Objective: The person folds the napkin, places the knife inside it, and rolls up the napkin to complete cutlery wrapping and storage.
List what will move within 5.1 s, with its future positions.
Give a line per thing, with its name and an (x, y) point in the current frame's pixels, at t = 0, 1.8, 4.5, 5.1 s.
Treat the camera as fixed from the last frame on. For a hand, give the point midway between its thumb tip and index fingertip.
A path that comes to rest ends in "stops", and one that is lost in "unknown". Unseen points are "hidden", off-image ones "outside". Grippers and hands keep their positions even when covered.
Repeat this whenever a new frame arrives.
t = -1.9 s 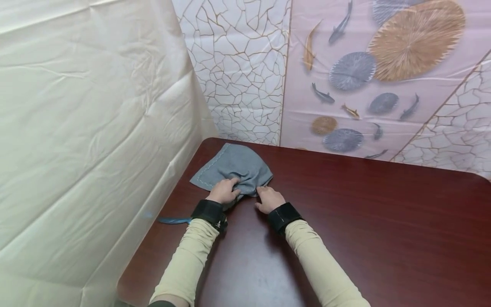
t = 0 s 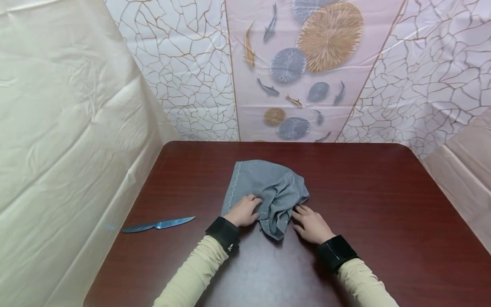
gray cloth napkin: (266, 193) (287, 205) (286, 217) (287, 218)
right hand: (297, 217) (344, 212) (342, 174) (342, 210)

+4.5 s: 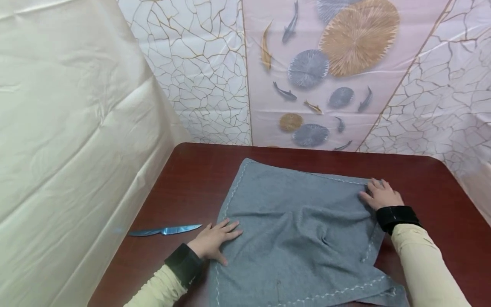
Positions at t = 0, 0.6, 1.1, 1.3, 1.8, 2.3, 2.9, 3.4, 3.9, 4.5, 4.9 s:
gray cloth napkin: (299, 232) (300, 233) (299, 228) (300, 229) (300, 230) (296, 222) (296, 219) (295, 223) (299, 230) stops
left hand: (240, 246) (242, 246) (242, 236) (243, 239) (249, 200) (262, 181) (260, 179) (256, 206) (252, 230) (218, 289) (206, 291)
right hand: (364, 187) (362, 228) (366, 244) (369, 254) (358, 206) (331, 188) (334, 186) (342, 216) (338, 245) (340, 256) (336, 253)

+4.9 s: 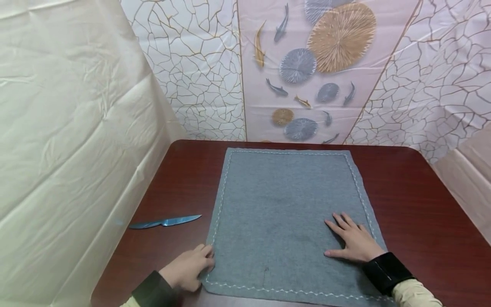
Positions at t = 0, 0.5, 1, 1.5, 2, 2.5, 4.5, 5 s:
gray cloth napkin: (292, 217) (292, 217) (294, 218) (294, 217) (295, 215) (302, 210) (319, 192) (311, 187)
left hand: (208, 273) (209, 283) (236, 246) (243, 237) (261, 242) (275, 230) (298, 211) (296, 214)
right hand: (326, 234) (294, 233) (249, 251) (262, 228) (290, 194) (317, 174) (344, 172) (329, 207)

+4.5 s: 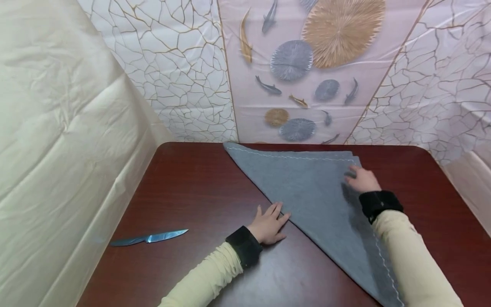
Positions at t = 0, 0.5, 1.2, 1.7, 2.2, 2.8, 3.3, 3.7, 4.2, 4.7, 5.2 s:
gray cloth napkin: (318, 196) (310, 194) (295, 202) (291, 216) (289, 217) (289, 217) (284, 216) (284, 216) (285, 217) (290, 223) (290, 223)
left hand: (293, 224) (291, 227) (292, 250) (291, 275) (227, 202) (221, 207) (214, 207) (244, 231) (218, 237) (212, 240) (204, 244)
right hand: (346, 178) (328, 218) (323, 222) (323, 229) (349, 202) (349, 200) (344, 196) (322, 231) (370, 250) (385, 259) (390, 266)

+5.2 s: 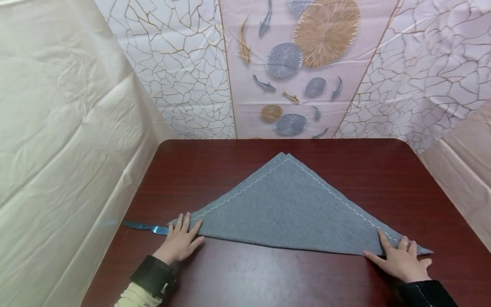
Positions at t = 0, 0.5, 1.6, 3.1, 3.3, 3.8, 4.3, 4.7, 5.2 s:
shiny blue knife: (155, 229) (151, 227) (150, 232) (188, 213) (197, 211) (209, 211) (220, 210) (231, 212) (252, 210)
left hand: (208, 228) (191, 221) (148, 228) (188, 215) (194, 214) (207, 213) (218, 212) (230, 214) (247, 213)

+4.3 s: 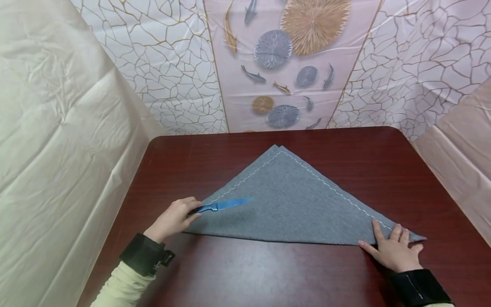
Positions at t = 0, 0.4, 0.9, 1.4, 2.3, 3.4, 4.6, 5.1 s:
shiny blue knife: (213, 207) (223, 209) (245, 207) (264, 207) (283, 215) (283, 229) stops
left hand: (210, 210) (222, 211) (240, 209) (257, 210) (275, 216) (276, 229) (274, 230) (241, 221)

